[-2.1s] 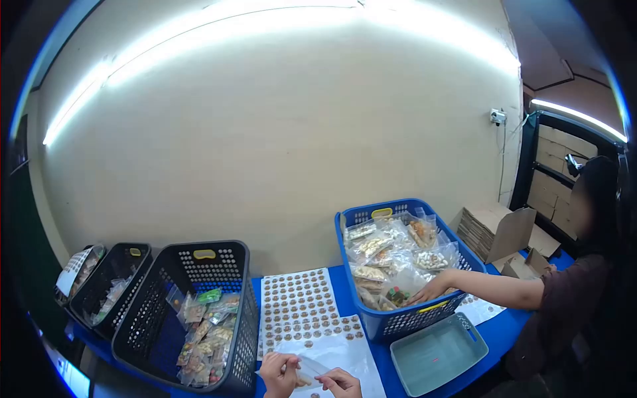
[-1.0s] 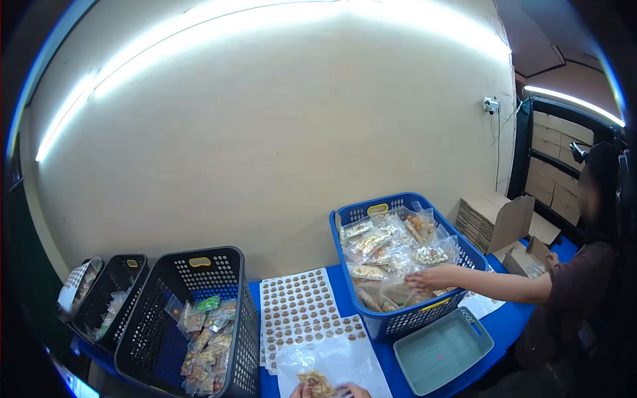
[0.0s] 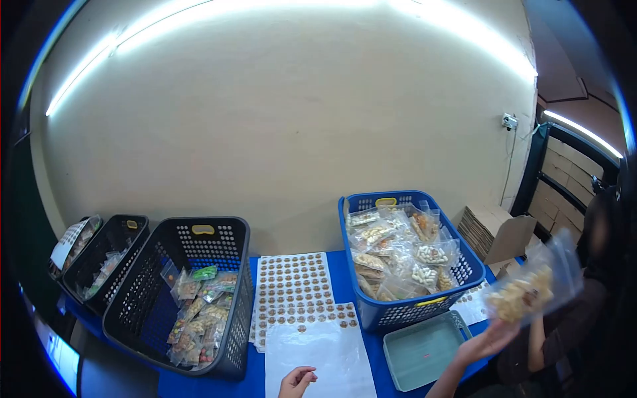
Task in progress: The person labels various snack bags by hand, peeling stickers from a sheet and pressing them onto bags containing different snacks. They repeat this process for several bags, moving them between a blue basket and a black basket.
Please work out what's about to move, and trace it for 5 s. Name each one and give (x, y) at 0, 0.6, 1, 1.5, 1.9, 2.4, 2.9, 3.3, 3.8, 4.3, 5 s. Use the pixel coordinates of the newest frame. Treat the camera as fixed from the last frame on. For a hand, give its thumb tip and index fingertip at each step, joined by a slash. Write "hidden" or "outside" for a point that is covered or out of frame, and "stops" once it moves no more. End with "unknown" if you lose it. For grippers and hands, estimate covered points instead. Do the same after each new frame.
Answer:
clear bag of yellow snacks: (527, 289) (507, 265) (481, 251) (415, 280) stops
left hand: (310, 375)/(313, 369) (278, 380)/(281, 377) (264, 382)/(268, 380) (271, 383)/(274, 379) (253, 382)/(256, 377) (180, 286)/(182, 280) (185, 259)/(184, 261) (209, 282)/(208, 280) (222, 291)/(215, 285) (229, 295)/(217, 283) (220, 290)/(212, 278)
right hand: (502, 321)/(518, 317) (484, 307)/(495, 301) (466, 291)/(475, 285) (412, 303)/(438, 277) (418, 262)/(435, 251) (426, 264)/(434, 250) (417, 262)/(427, 245) (418, 260)/(428, 246) (420, 263)/(421, 252) (418, 265)/(416, 261) (421, 266)/(418, 263)

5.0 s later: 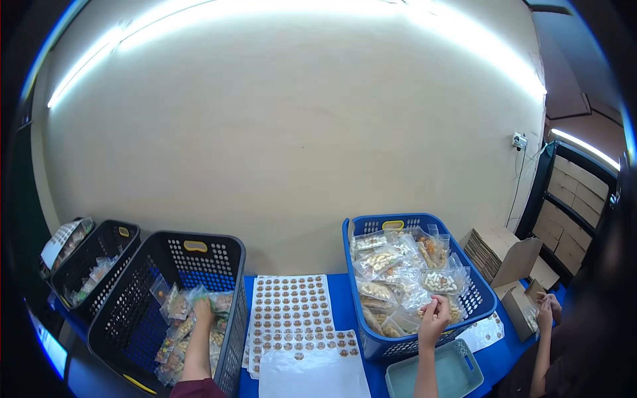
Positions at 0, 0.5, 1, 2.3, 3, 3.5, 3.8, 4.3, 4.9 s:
clear bag of green sticks: (199, 296) (248, 256) (332, 384) outside outside outside (309, 394) (387, 386) (394, 387)
round brown sticker: hidden hidden hidden hidden hidden (344, 365) (368, 371) (389, 395) (390, 392)
left hand: (213, 310)/(204, 297) (236, 266)/(233, 256) outside/(311, 393) outside outside outside outside/(300, 394) (376, 394)/(375, 386) (385, 395)/(383, 390)
right hand: (435, 301)/(432, 298) (436, 302)/(432, 300) (330, 395)/(322, 387) (340, 362)/(350, 348) (339, 361)/(345, 355) (339, 370)/(340, 364) (375, 374)/(372, 371) (395, 396)/(402, 385) (397, 395)/(408, 383)

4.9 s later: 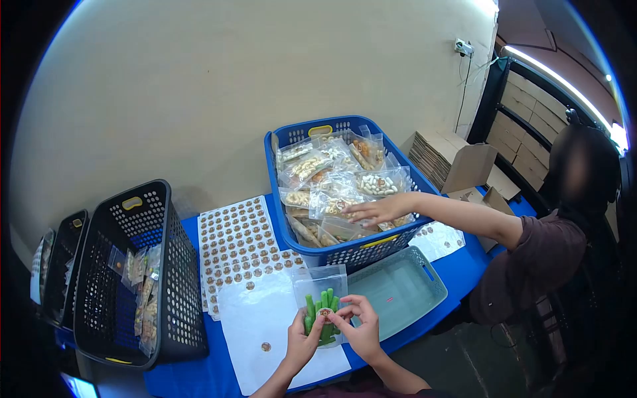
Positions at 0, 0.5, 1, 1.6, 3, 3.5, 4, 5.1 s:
clear bag of green sticks: (322, 308) (316, 314) (282, 327) (253, 337) (274, 331) (250, 334) (279, 325) (354, 306)
round brown sticker: (325, 314) (320, 319) (284, 330) (255, 340) (277, 333) (251, 341) (280, 332) hidden
left hand: (321, 318)/(319, 311) (314, 321)/(313, 313) (278, 331)/(279, 324) (244, 338)/(250, 335) (272, 339)/(271, 331) (242, 338)/(249, 334) (277, 333)/(279, 329) (348, 318)/(349, 314)
right hand: (333, 317)/(343, 302) (331, 314)/(341, 299) (283, 329)/(286, 324) (260, 331)/(261, 335) (277, 326)/(277, 326) (252, 339)/(249, 336) (284, 334)/(281, 324) (354, 313)/(352, 309)

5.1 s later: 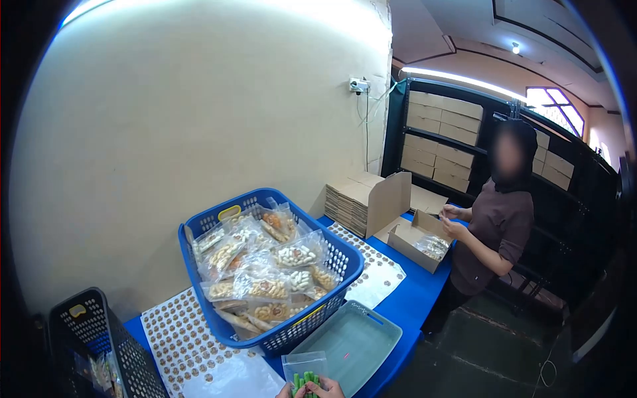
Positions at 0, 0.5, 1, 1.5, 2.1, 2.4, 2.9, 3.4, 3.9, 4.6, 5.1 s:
clear bag of green sticks: (306, 379) (384, 320) (371, 312) (312, 365) outside outside outside outside outside outside outside
round brown sticker: hidden hidden (386, 307) (322, 375) hidden hidden hidden hidden hidden hidden outside
left hand: (303, 391)/(304, 386) (386, 318)/(382, 315) (381, 309)/(377, 306) (285, 353)/(296, 360) (188, 391)/(198, 397) outside outside outside (176, 395)/outside outside outside
right hand: (308, 384)/(306, 381) (402, 306)/(395, 303) (393, 304)/(385, 309) (339, 370)/(327, 347) outside outside outside outside outside outside outside

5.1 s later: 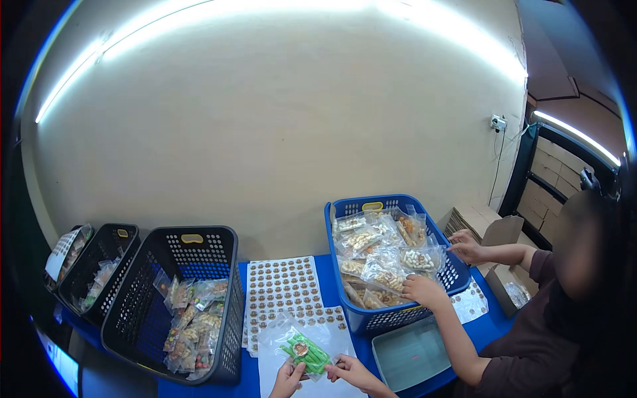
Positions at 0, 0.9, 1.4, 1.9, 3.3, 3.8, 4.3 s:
clear bag of green sticks: (302, 349) (361, 283) (358, 292) stops
left hand: (302, 365)/(302, 356) (238, 371)/(242, 367) (183, 344)/(187, 341) (193, 350)/(195, 347) (139, 297)/(142, 295) (175, 302)/(176, 299) (177, 293)/(174, 285)
right hand: (327, 368)/(326, 366) (362, 302)/(370, 304) (361, 319)/(375, 305) outside outside outside (345, 380)/(348, 377)

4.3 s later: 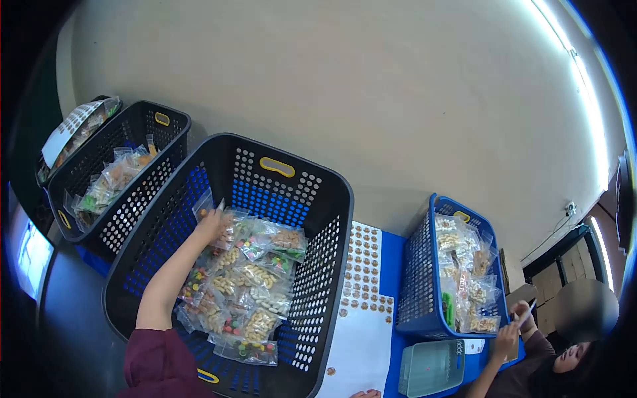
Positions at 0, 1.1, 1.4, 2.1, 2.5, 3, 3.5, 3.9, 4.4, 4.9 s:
clear bag of white oblong snacks: (220, 211) (333, 332) (425, 388) (376, 374) (374, 376) (321, 346) (327, 348) (331, 349) (337, 350) (333, 346)
left hand: (224, 229)/(221, 216) (301, 323)/(304, 324) (382, 394)/(395, 390) (366, 387)/(358, 377) (370, 392)/(365, 383) (332, 368)/(319, 351) (336, 368)/(325, 352) unknown
right hand: (379, 377)/(384, 374) (367, 395)/(371, 393) (370, 389)/(374, 388) (380, 375)/(375, 370) (361, 373)/(372, 360) (360, 373)/(363, 365) (377, 327)/(388, 318) (380, 326)/(390, 320) (378, 331)/(387, 323) (372, 341)/(387, 327)

